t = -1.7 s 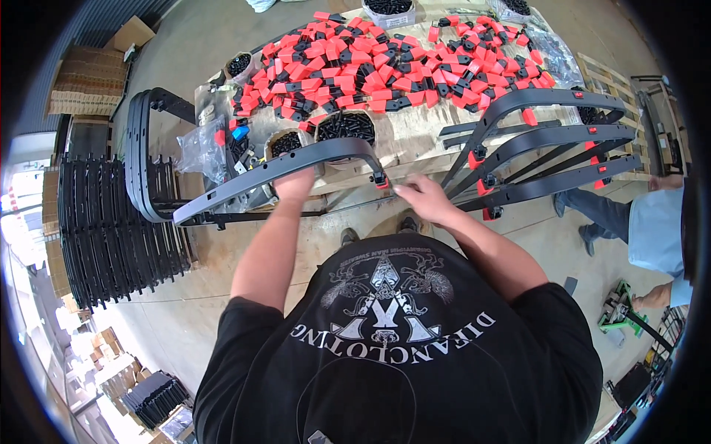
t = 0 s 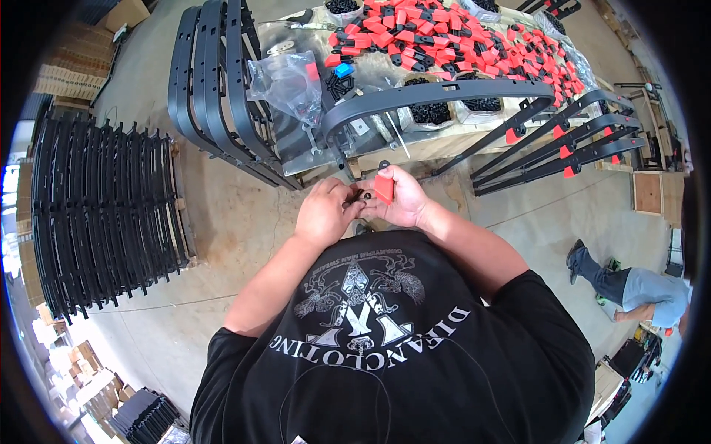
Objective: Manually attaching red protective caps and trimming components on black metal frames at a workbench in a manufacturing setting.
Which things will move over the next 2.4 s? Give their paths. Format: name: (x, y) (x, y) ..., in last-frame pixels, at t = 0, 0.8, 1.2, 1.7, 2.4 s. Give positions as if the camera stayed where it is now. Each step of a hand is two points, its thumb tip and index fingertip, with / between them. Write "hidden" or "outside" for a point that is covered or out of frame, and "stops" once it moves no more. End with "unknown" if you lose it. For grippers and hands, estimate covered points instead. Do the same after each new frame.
red and black plastic cap: (383, 185) (347, 180) (347, 179) (347, 174) (347, 165)
small black bolt: (355, 195) (330, 171) (334, 166) hidden hidden
left hand: (356, 204)/(350, 193) (321, 170)/(328, 171) (325, 162)/(333, 164) (339, 175)/(333, 163) (359, 189)/(358, 179)
right hand: (381, 170)/(356, 186) (342, 188)/(343, 179) (341, 183)/(341, 177) (350, 175)/(350, 178) (372, 156)/(353, 168)

